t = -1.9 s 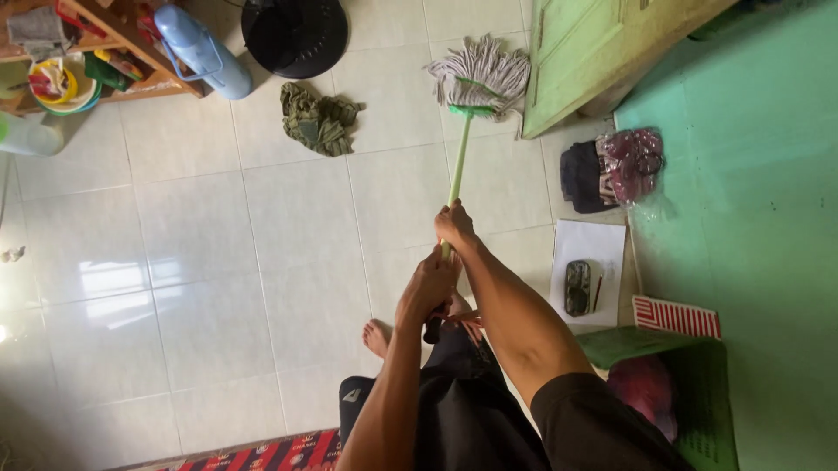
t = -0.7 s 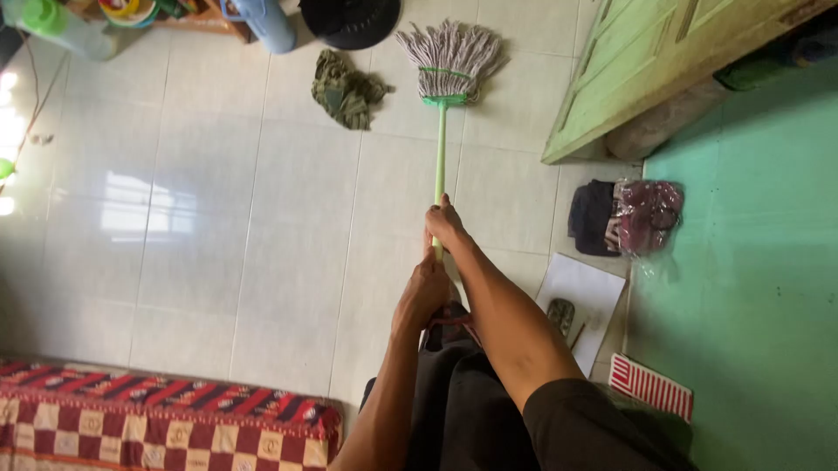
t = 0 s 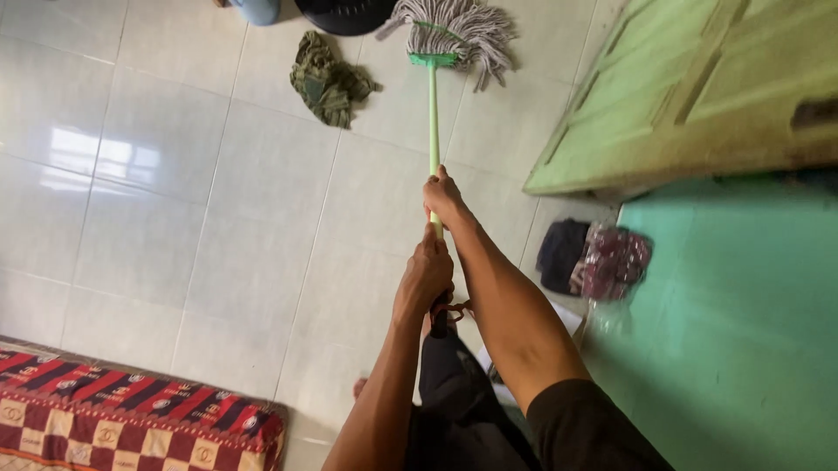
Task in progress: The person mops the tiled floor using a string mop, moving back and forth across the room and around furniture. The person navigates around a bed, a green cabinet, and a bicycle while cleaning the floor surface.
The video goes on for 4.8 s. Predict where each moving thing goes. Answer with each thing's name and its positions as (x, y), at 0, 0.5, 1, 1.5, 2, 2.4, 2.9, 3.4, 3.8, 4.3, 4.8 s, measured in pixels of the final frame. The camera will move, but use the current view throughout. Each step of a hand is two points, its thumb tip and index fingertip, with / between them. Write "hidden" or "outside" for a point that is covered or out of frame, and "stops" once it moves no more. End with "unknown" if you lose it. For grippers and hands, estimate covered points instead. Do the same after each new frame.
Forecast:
string mop with green handle: (433, 124) (466, 87) (435, 201) (446, 158) (525, 42) (564, 77) (414, 103) (451, 223) (425, 257) (348, 218) (407, 103)
left hand: (442, 242)/(433, 226) (477, 196)/(463, 186) (429, 321)/(424, 304) (454, 273)/(446, 258) (550, 109)/(533, 113) (538, 141)/(525, 142) (338, 194)/(344, 211) (407, 346)/(407, 335) (372, 377)/(371, 365) (333, 346)/(335, 336) (393, 252)/(392, 225)
right hand: (425, 192)/(436, 175) (456, 153)/(461, 145) (420, 277)/(427, 259) (437, 223)/(442, 211) (493, 124)/(500, 119) (520, 142)/(531, 140) (374, 193)/(390, 175) (423, 273)/(432, 262) (380, 311)/(409, 283) (332, 277)/(354, 258) (399, 158)/(412, 153)

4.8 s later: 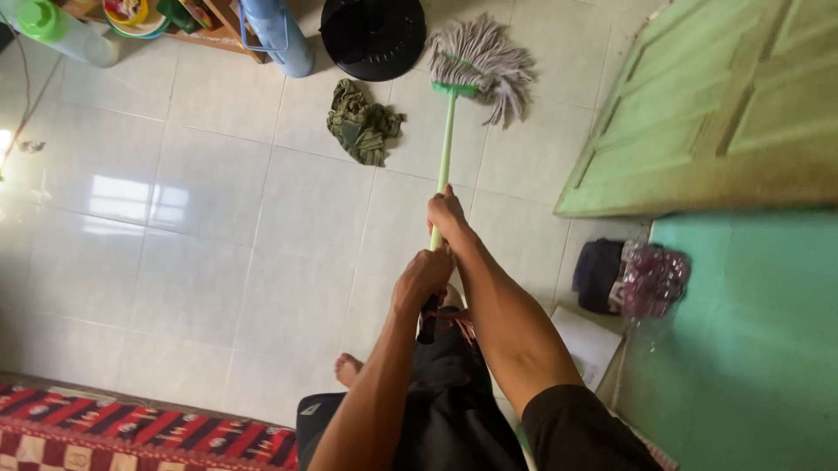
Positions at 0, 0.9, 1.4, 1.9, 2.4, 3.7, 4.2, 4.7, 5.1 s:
string mop with green handle: (446, 147) (583, 111) (509, 234) (495, 336) (540, 432) (457, 412) (432, 388) (283, 399) (251, 327)
left hand: (444, 289)/(441, 263) (556, 191)/(543, 213) (469, 342)/(462, 346) outside/(457, 470) outside outside outside outside (317, 431)/(318, 417)
right hand: (440, 196)/(449, 189) (557, 157)/(555, 157) (481, 271)/(486, 266) (474, 366)/(481, 352) (511, 448)/(512, 429) (420, 458)/(440, 430) (402, 452)/(419, 414) (321, 453)/(321, 425) (265, 386)/(281, 362)

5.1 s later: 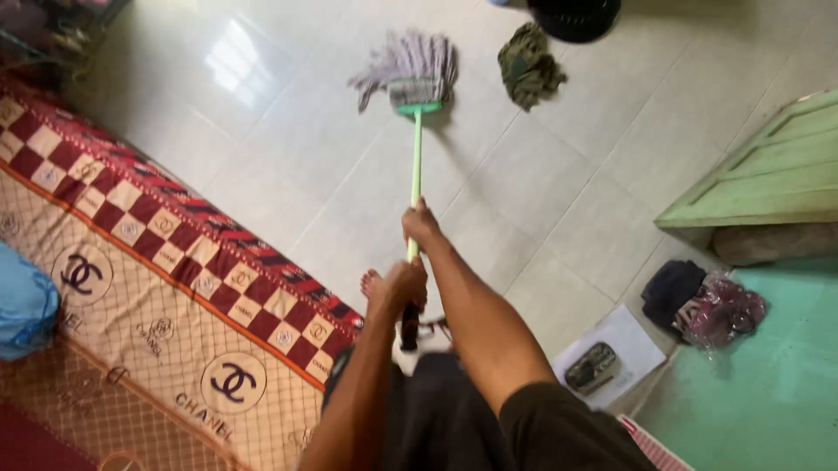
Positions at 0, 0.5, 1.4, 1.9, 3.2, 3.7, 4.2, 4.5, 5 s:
string mop with green handle: (416, 161) (394, 57) (256, 18) (376, 99) (555, 350) (375, 317) (423, 386) (488, 451) (372, 416)
left hand: (425, 281)/(420, 275) (396, 192)/(385, 157) (283, 94)/(306, 127) (365, 228)/(359, 207) (458, 460)/(475, 416) (347, 469)/(345, 449) outside outside outside
right hand: (410, 213)/(420, 206) (383, 108)/(393, 109) (276, 84)/(290, 80) (361, 147)/(375, 147) (490, 381)/(511, 370) (355, 365)/(365, 351) (393, 436)/(405, 415) outside (342, 453)/(357, 435)

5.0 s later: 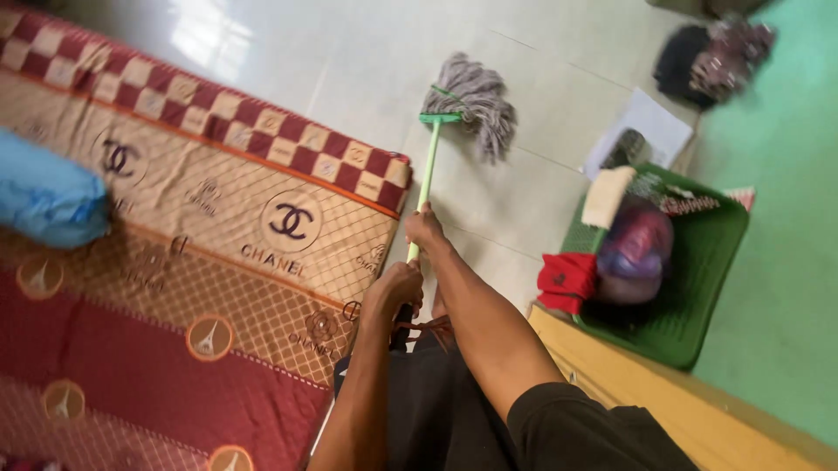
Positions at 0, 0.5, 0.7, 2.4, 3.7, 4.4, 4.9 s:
string mop with green handle: (429, 167) (369, 129) (372, 93) outside outside outside outside
left hand: (430, 297)/(420, 284) (443, 224)/(430, 216) (443, 168)/(444, 174) outside (334, 7)/(332, 13) outside (244, 11)/(250, 7)
right hand: (410, 237)/(418, 224) (398, 186)/(399, 178) (398, 140)/(398, 134) outside outside outside outside

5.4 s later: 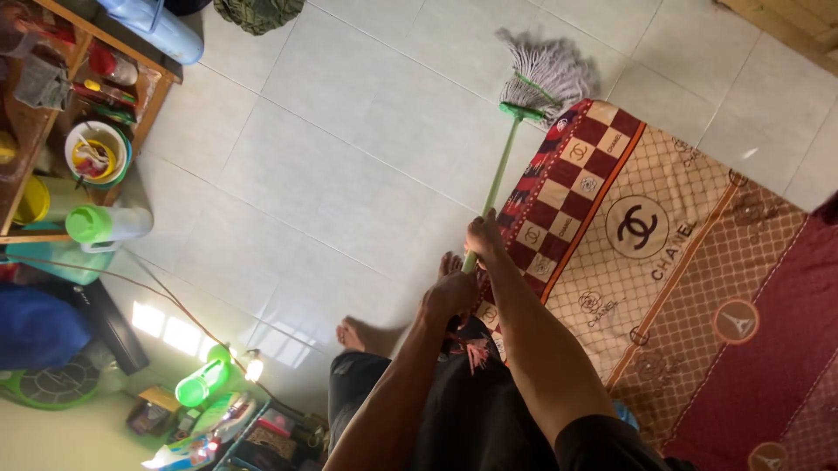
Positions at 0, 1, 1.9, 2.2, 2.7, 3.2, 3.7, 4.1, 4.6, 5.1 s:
string mop with green handle: (501, 167) (394, 251) (486, 200) (515, 142) (582, 40) (577, 24) (396, 116) (402, 65) outside outside
left hand: (471, 290)/(472, 286) (368, 411)/(371, 383) (445, 322)/(445, 306) (488, 236)/(477, 257) (568, 123)/(553, 141) (556, 127)/(550, 139) (405, 214)/(416, 245) (456, 198)/(446, 186) (514, 85)/(509, 108) outside
right hand: (475, 230)/(482, 223) (389, 311)/(396, 298) (463, 235)/(476, 232) (477, 200)/(494, 197) (551, 97)/(557, 102) (546, 93)/(552, 93) (401, 198)/(410, 183) (411, 138)/(421, 119) (499, 61)/(506, 60) (426, 16)/(438, 12)

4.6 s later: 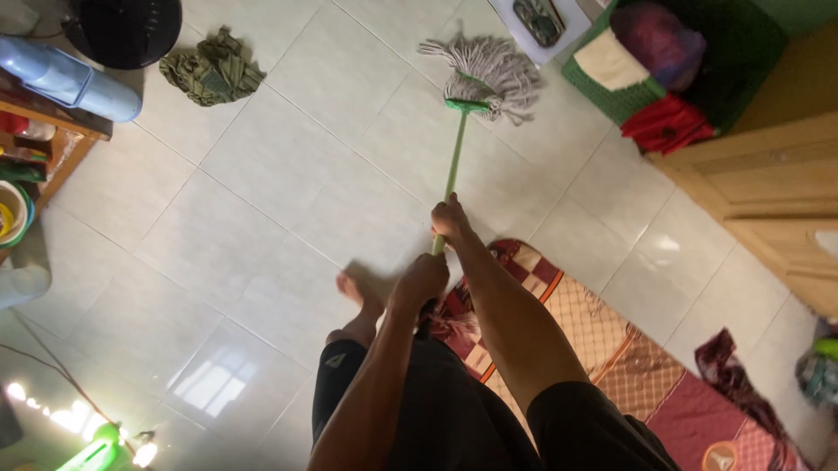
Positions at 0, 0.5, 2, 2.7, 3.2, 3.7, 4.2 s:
string mop with green handle: (456, 157) (392, 66) (334, 52) outside outside outside outside
left hand: (445, 266)/(439, 279) (397, 161)/(408, 198) (418, 161)/(413, 149) outside/(368, 2) outside outside outside
right hand: (442, 214)/(450, 208) (379, 161)/(392, 152) (369, 110)/(372, 96) outside outside outside outside

